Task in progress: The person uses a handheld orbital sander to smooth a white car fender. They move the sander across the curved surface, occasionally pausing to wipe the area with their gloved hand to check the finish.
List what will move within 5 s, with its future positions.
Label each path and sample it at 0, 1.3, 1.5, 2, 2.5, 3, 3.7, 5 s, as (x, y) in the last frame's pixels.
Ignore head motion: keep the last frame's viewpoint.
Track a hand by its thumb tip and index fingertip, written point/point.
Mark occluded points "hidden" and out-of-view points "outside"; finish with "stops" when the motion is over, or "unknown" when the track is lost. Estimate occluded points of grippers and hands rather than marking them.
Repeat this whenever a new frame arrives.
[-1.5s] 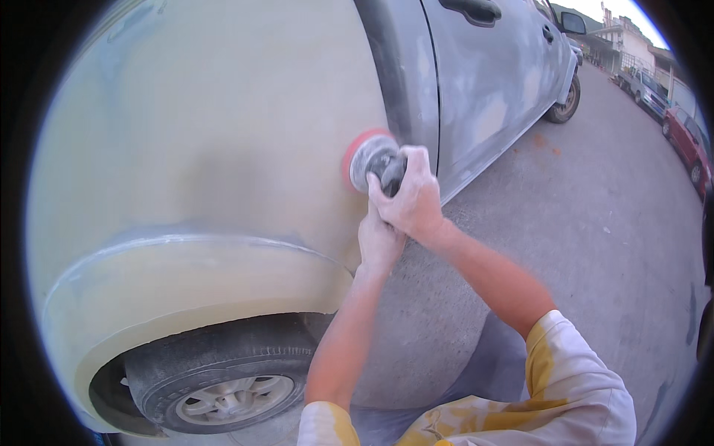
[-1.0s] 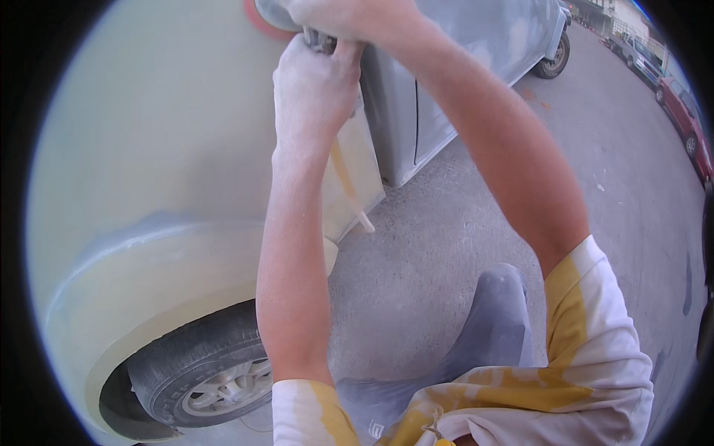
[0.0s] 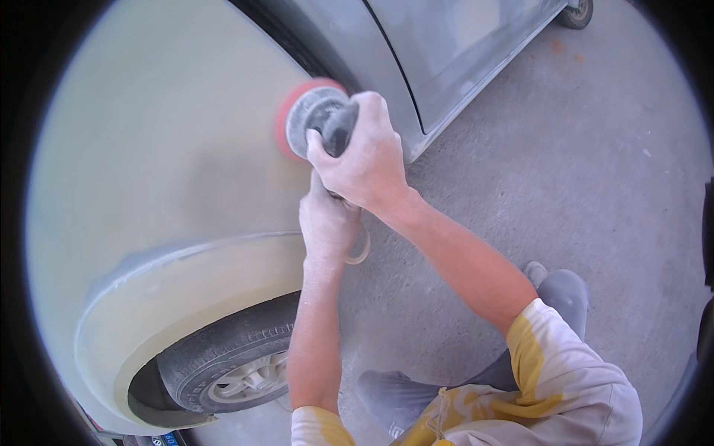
orbital sander with red pad: (320, 123) (313, 186) (336, 190) (375, 190) (371, 213) (374, 212) (366, 222) (353, 215)
left hand: (363, 181)/(335, 172) (341, 215)/(308, 201) (362, 228)/(332, 211) (384, 231)/(365, 229) (381, 251)/(361, 250) (381, 251)/(366, 244) (380, 257)/(360, 247) (368, 249)/(355, 239)
right hand: (313, 141)/(350, 110) (309, 210)/(332, 180) (333, 203)/(360, 182) (373, 197)/(398, 187) (366, 217)/(389, 206) (369, 219)/(393, 208) (360, 232)/(383, 216) (343, 227)/(365, 204)

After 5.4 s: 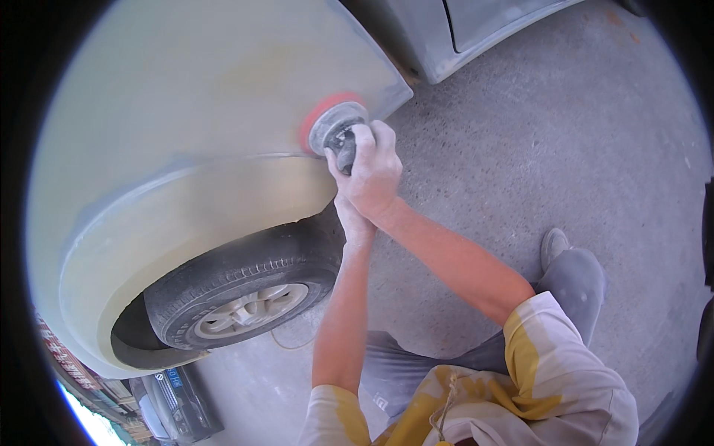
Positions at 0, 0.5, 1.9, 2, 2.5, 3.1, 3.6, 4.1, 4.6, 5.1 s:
orbital sander with red pad: (339, 130) (348, 131) (354, 131) (353, 133) (368, 120) (374, 130) (377, 143) (388, 136) (379, 139) (396, 128)
left hand: (366, 177)/(354, 161) (375, 171)/(370, 158) (373, 177)/(354, 171) (378, 178)/(357, 173) (395, 167)/(387, 166) (401, 177)/(397, 180) (398, 185)/(394, 183) (411, 192)/(405, 190) (430, 171)/(421, 167) (430, 164)/(420, 159)
right hand: (333, 154)/(358, 127) (340, 149)/(367, 123) (344, 149)/(378, 126) (345, 148)/(379, 126) (353, 137)/(390, 115) (362, 143)/(392, 125) (366, 159)/(396, 142) (382, 140)/(416, 119) (377, 170)/(384, 129) (379, 162)/(390, 125)

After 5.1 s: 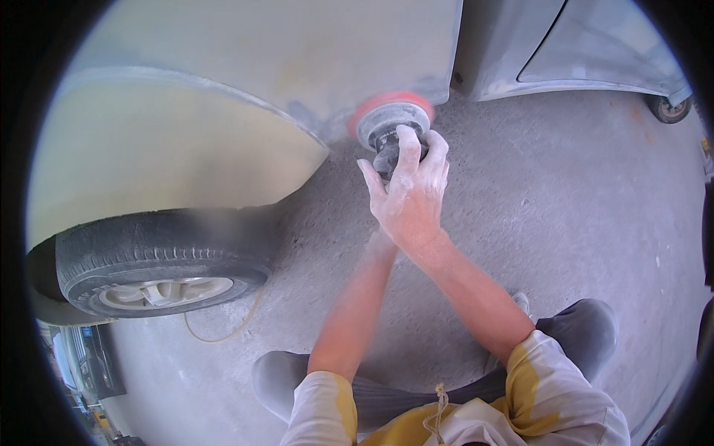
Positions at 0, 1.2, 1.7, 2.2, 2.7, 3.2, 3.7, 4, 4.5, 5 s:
orbital sander with red pad: (394, 130) (371, 142) (372, 143) (399, 131) (397, 129) (355, 145) (351, 145) (353, 145) (354, 146) (373, 140)
left hand: (413, 184)/(403, 175) (380, 182)/(369, 171) (374, 181)/(366, 170) (388, 177)/(376, 151) (382, 172)/(371, 149) (344, 175)/(325, 150) (345, 177)/(330, 180) (344, 184)/(339, 183) (342, 179)/(336, 179) (358, 174)/(352, 171)
right hand: (362, 165)/(398, 124) (350, 169)/(396, 144) (354, 169)/(401, 145) (388, 146)/(429, 135) (389, 143)/(431, 140) (385, 140)/(375, 142) (388, 142)/(377, 144) (386, 145)/(382, 149) (387, 138)/(378, 144) (413, 135)/(391, 140)

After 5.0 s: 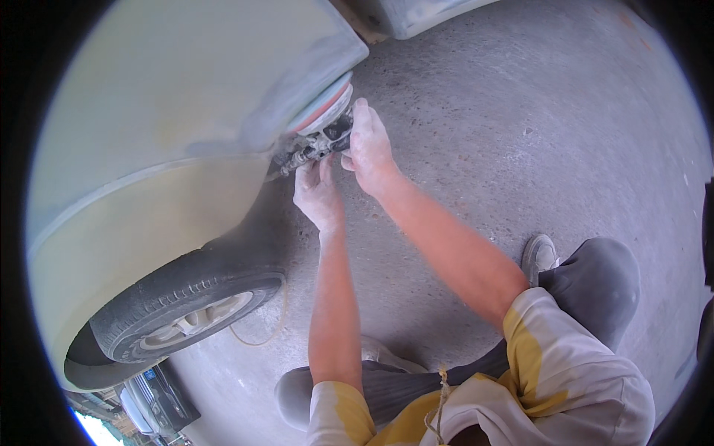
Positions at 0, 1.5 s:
left hand: (326, 158)/(321, 156) (318, 159)/(273, 174)

